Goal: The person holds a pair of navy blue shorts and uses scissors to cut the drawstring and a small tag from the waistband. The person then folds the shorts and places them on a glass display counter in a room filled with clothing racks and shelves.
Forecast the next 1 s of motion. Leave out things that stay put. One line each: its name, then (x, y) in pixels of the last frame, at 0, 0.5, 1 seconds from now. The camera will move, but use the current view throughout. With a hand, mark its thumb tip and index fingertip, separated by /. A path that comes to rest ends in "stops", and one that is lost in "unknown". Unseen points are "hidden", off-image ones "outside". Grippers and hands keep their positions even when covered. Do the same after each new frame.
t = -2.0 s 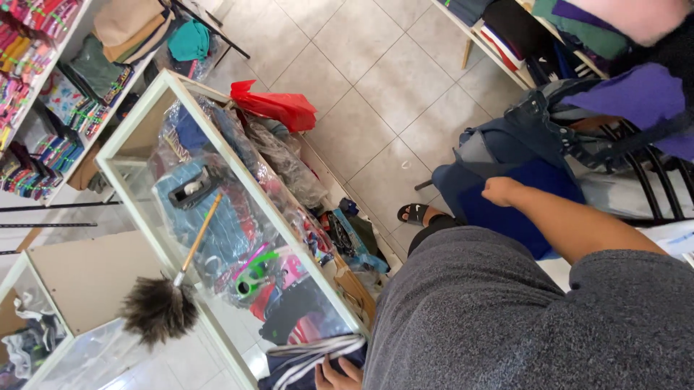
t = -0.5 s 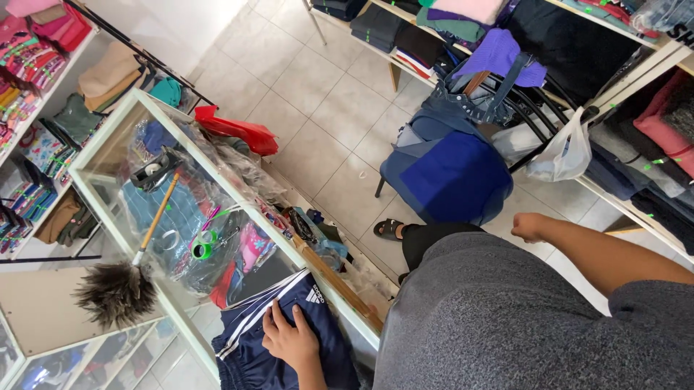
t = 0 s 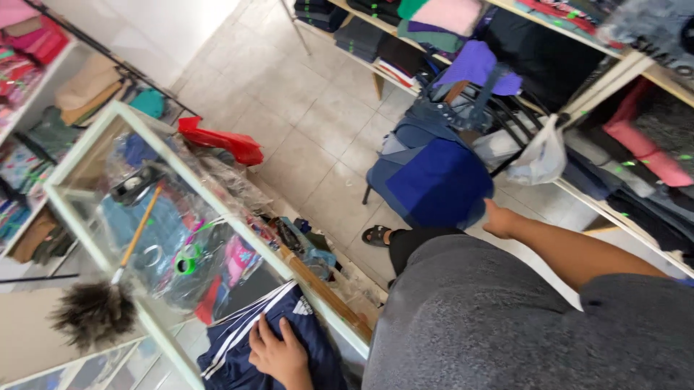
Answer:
right hand: (483, 226)/(487, 197) (511, 170)/(530, 133) (523, 153)/(539, 115)

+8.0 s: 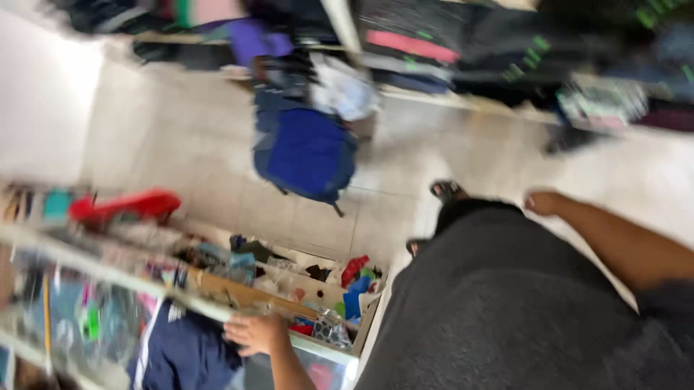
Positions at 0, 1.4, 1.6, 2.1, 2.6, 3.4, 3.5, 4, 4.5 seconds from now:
blue-seated chair draped with clothes: (304, 125) (304, 125) (304, 125) (304, 125) (294, 124) (270, 160) (262, 176) (259, 183) (259, 183)
left hand: (267, 317)/(227, 318) (267, 317)/(227, 316) (266, 312)/(226, 316) (268, 316)/(228, 314) (256, 304)/(220, 300) (247, 301)/(214, 295) (244, 302)/(212, 294) (232, 290)/(208, 292) (230, 291)/(207, 292)
right hand: (521, 207)/(525, 207) (525, 218)/(526, 214) (526, 217)/(530, 222) (497, 188)/(501, 185) (297, 49)/(291, 25) (257, 101)/(253, 89) (254, 121)/(248, 107) (242, 126)/(234, 111) (240, 124)/(230, 113)

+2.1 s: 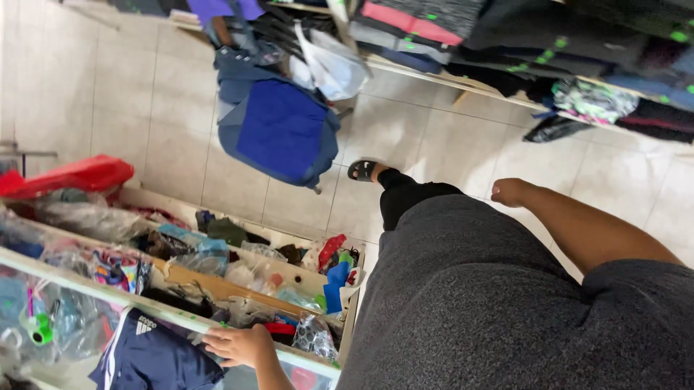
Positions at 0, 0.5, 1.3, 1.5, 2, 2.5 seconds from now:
blue-seated chair draped with clothes: (276, 100) (273, 100) (243, 139) (234, 156) (230, 163) (230, 164)
left hand: (252, 332)/(208, 333) (239, 320)/(198, 318) (228, 316)/(190, 312) (225, 318)/(188, 311) (211, 307)/(184, 310) (209, 308)/(183, 309)
right hand: (491, 198)/(494, 194) (284, 21)/outside (233, 82)/(227, 65) (229, 106)/(220, 85) (213, 108)/(203, 88) (210, 106)/(197, 91)

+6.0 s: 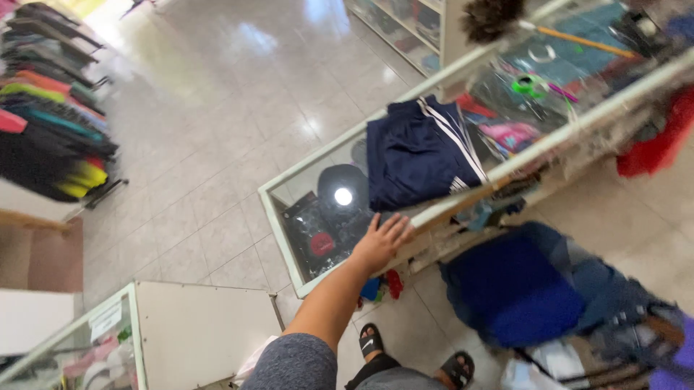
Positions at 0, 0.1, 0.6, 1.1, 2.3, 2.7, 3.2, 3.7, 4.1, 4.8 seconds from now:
blue-seated chair draped with clothes: (558, 303) (560, 316) (537, 360) outside outside stops
left hand: (394, 252)/(411, 227) (394, 246)/(413, 229) (415, 245)/(435, 231) (412, 249)/(435, 230) (408, 236)/(428, 223) (404, 235)/(422, 218) (453, 208)/(449, 207) (529, 182)/(536, 178) (569, 191)/(577, 188) (532, 209)/(523, 209)
right hand: (620, 372)/(616, 365) outside outside outside outside outside (546, 379)/(551, 383) (589, 381)/(583, 388) outside outside

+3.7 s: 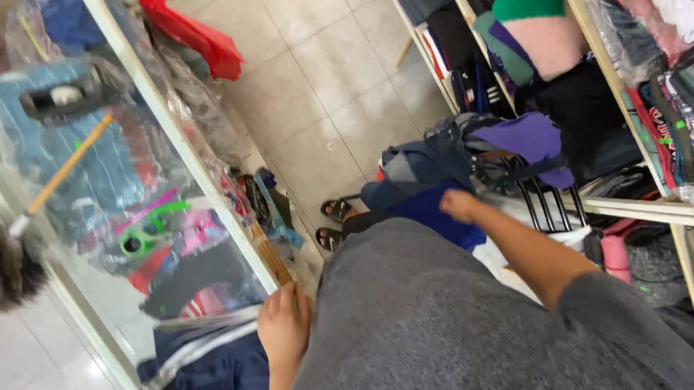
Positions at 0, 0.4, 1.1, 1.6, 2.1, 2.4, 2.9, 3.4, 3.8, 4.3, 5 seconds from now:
left hand: (301, 294)/(295, 284) (306, 242)/(301, 230) (298, 224)/(294, 224) (300, 159)/(298, 167) (298, 159)/(297, 167) (298, 174)/(297, 177) (300, 180)/(301, 180) (303, 169)/(303, 171) (305, 170)/(305, 169) (311, 163)/(309, 166) (311, 163)/(308, 166)
right hand: (442, 207)/(448, 214) (459, 229)/(465, 231) outside outside outside outside outside outside outside outside outside

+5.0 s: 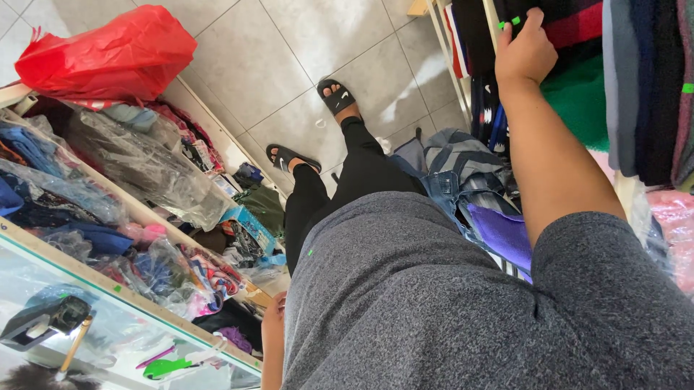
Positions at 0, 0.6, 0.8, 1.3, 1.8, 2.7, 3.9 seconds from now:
right hand: (510, 25)/(530, 16) (516, 19)/(529, 18) (516, 20)/(530, 17) (495, 42)/(506, 35) (502, 29)/(510, 22) (486, 54)/(487, 49) (507, 21)/(504, 29)

